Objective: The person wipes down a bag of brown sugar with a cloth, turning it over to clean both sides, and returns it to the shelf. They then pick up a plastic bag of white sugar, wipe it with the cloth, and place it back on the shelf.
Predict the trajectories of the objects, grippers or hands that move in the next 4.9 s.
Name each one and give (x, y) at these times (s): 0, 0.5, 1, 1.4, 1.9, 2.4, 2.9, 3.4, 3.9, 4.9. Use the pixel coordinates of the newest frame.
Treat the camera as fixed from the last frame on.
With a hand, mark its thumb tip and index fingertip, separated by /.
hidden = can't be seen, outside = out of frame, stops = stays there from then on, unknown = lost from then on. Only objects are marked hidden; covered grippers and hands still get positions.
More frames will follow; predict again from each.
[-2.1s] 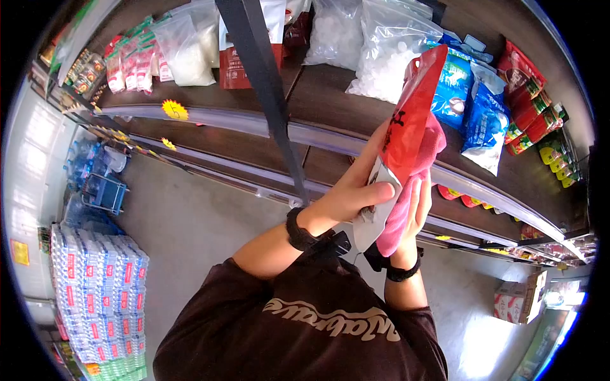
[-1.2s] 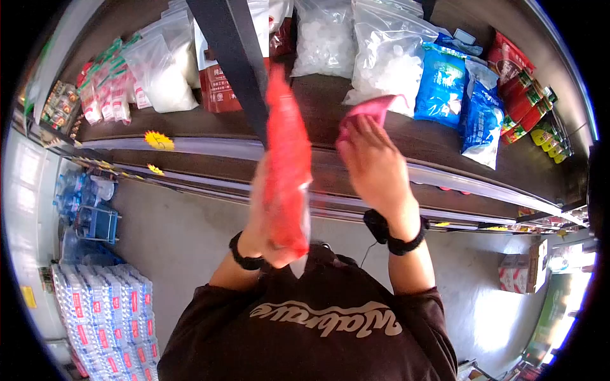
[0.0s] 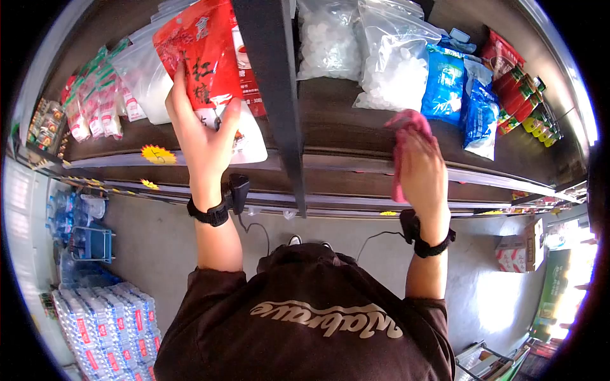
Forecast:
red brown-sugar bag: (214, 84) (212, 175) (391, 74) (385, 78) (390, 76) stops
pink cloth: (405, 143) (380, 127) (449, 148) (429, 140) (387, 123) (386, 129) (281, 167) (253, 202) (413, 178) (412, 224)
white and maroon sugar pouch: (247, 71) (247, 71) (247, 71) (247, 71) (247, 71) (232, 67) (157, 127) (186, 208) (335, 138) (385, 168)
left hand: (236, 98)/(183, 64) (315, 202)/(209, 153) (416, 108)/(392, 52) (383, 95)/(380, 58) (250, 128)/(232, 108) (240, 90)/(207, 68) (191, 176)/(130, 160) (265, 288)/(173, 264) (357, 262)/(321, 239) (385, 295)/(369, 172)
right hand: (406, 144)/(403, 133) (379, 142)/(377, 131) (449, 142)/(448, 138) (439, 140)/(436, 121) (396, 119)/(391, 99) (419, 124)/(402, 110) (294, 193)/(277, 147) (246, 308)/(198, 246) (349, 285)/(364, 226) (392, 258)/(422, 189)

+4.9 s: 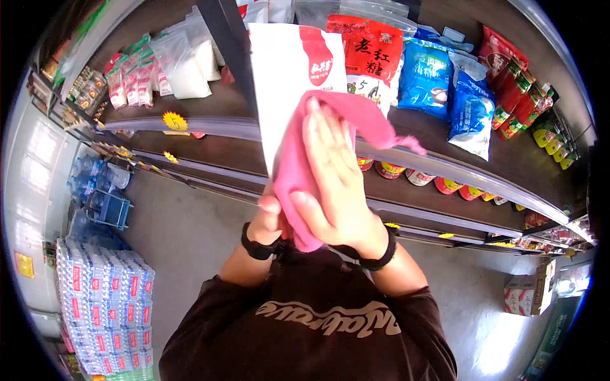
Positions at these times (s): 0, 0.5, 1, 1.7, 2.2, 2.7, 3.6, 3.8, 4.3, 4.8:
pink cloth: (310, 152) (292, 158) (304, 115) (315, 132) (303, 138) (307, 170) (354, 178) (369, 172) (308, 206) (298, 193)
white and maroon sugar pouch: (295, 110) (313, 106) (261, 136) (288, 156) (268, 155) (270, 145) (297, 131) (325, 108) (276, 102) (299, 112)
left hand: (260, 202)/(298, 123) (240, 178)/(284, 118) (242, 181)/(280, 120) (265, 194)/(303, 130) (245, 196)/(279, 127) (224, 194)/(249, 136) (277, 173)/(278, 125) (306, 163)/(272, 120) (266, 170)/(303, 118) (276, 150)/(308, 120)
right hand: (297, 190)/(310, 115) (257, 216)/(258, 149) (270, 195)/(275, 124) (301, 140)/(325, 78) (290, 167)/(291, 100) (271, 221)/(271, 157) (349, 149)/(346, 144) (381, 146)/(375, 141) (317, 194)/(308, 166) (316, 182)/(323, 136)

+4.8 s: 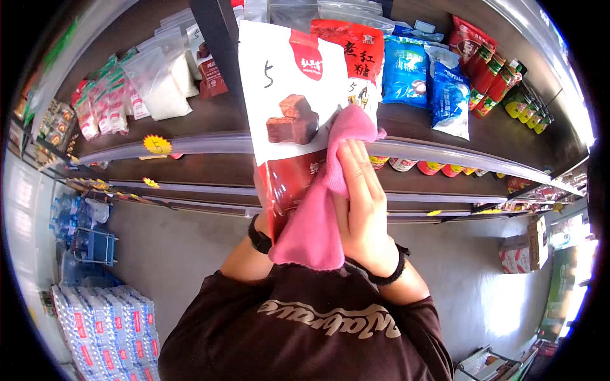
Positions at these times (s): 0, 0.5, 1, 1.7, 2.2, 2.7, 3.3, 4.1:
pink cloth: (322, 200) (311, 154) (341, 156) (344, 149) (350, 193) (367, 168) (375, 176) (415, 120)
white and maroon sugar pouch: (294, 119) (302, 96) (296, 122) (292, 115) (293, 122) (336, 104) (367, 85) (419, 67)
left hand: (296, 162)/(313, 127) (301, 174)/(320, 112) (261, 143)/(294, 105) (283, 168)/(310, 118) (260, 143)/(283, 112) (351, 152)/(336, 115) (351, 109)/(342, 97) (217, 95)/(219, 92)
right hand: (335, 186)/(340, 142) (305, 154)/(316, 85) (334, 179)/(347, 110) (324, 184)/(349, 94) (344, 168)/(354, 121) (379, 130)/(391, 105) (385, 146)/(396, 123) (435, 87)/(443, 82)

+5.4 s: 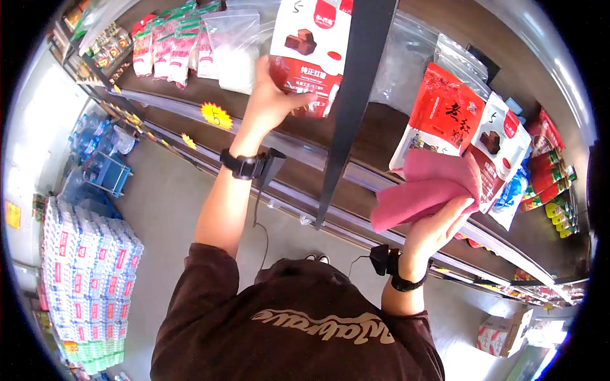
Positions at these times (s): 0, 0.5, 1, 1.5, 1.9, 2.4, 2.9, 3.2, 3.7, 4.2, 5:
pink cloth: (426, 188) (287, 114) (228, 70) (228, 90) (257, 163) (233, 137) (227, 145) (231, 123) (222, 122) (238, 163) (285, 148)
white and maroon sugar pouch: (310, 52) (275, 78) (191, 90) (216, 77) (217, 102) (206, 110) (203, 105) (180, 125) (211, 126) (210, 109) (232, 110)
left hand: (313, 92)/(286, 60) (278, 138)/(253, 93) (179, 121)/(202, 97) (189, 122)/(212, 99) (188, 131)/(217, 111) (221, 155)/(215, 122) (203, 148)/(215, 115) (183, 170)/(216, 124) (200, 174)/(239, 133) (185, 143)/(239, 102) (246, 154)/(226, 112)
right hand: (470, 194)/(467, 162) (261, 149)/(285, 96) (208, 107)/(227, 60) (201, 140)/(203, 91) (265, 146)/(260, 122) (227, 175)/(225, 127) (205, 194)/(205, 141) (219, 141)/(226, 94) (210, 149)/(206, 105) (219, 171)/(248, 119) (281, 148)/(300, 114)

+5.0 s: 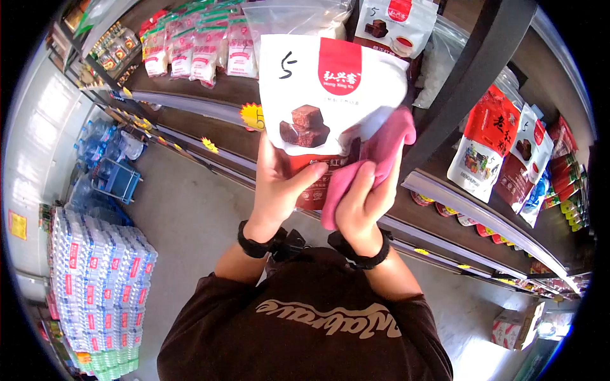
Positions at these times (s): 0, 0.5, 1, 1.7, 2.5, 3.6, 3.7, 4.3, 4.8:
pink cloth: (374, 160) (291, 157) (326, 142) (308, 146) (344, 144) (357, 131) (360, 121) (370, 104) (365, 130)
white and maroon sugar pouch: (326, 116) (307, 119) (286, 146) (257, 135) (231, 124) (312, 123) (318, 130) (315, 130) (302, 137)
left hand: (325, 165)/(295, 115) (305, 176)/(302, 138) (296, 189)/(293, 143) (261, 175)/(255, 126) (209, 153)/(227, 115) (308, 156)/(307, 110) (319, 159)/(316, 114) (323, 165)/(310, 120) (315, 167)/(298, 122)
right hand: (367, 160)/(390, 125) (280, 206)/(268, 156) (312, 143)/(331, 93) (295, 165)/(311, 115) (334, 130)/(355, 115) (375, 118)/(375, 104) (358, 123)/(373, 108) (352, 135)/(384, 109) (341, 143)/(348, 117)

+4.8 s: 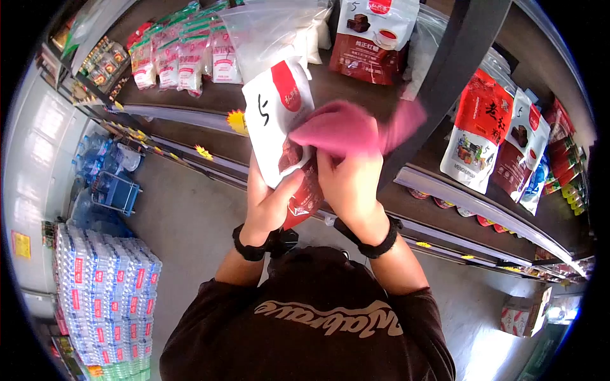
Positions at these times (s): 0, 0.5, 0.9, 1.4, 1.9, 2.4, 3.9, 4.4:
pink cloth: (348, 129) (247, 172) (245, 168) (286, 133) (294, 121) (302, 131) (336, 135) (313, 145)
white and maroon sugar pouch: (284, 141) (261, 134) (248, 132) (259, 142) (268, 146) (260, 112) (291, 119) (274, 109)
left hand: (299, 171)/(279, 127) (259, 155)/(266, 140) (235, 165)/(248, 130) (263, 169)/(260, 125) (270, 171)/(264, 132) (246, 141)/(263, 113) (277, 153)/(288, 121) (246, 152)/(281, 131)
right hand: (325, 144)/(328, 118) (285, 165)/(279, 137) (284, 182)/(283, 167) (291, 174)/(296, 124) (304, 155)/(305, 127) (280, 193)/(275, 154) (306, 166)/(327, 121) (282, 196)/(287, 156)

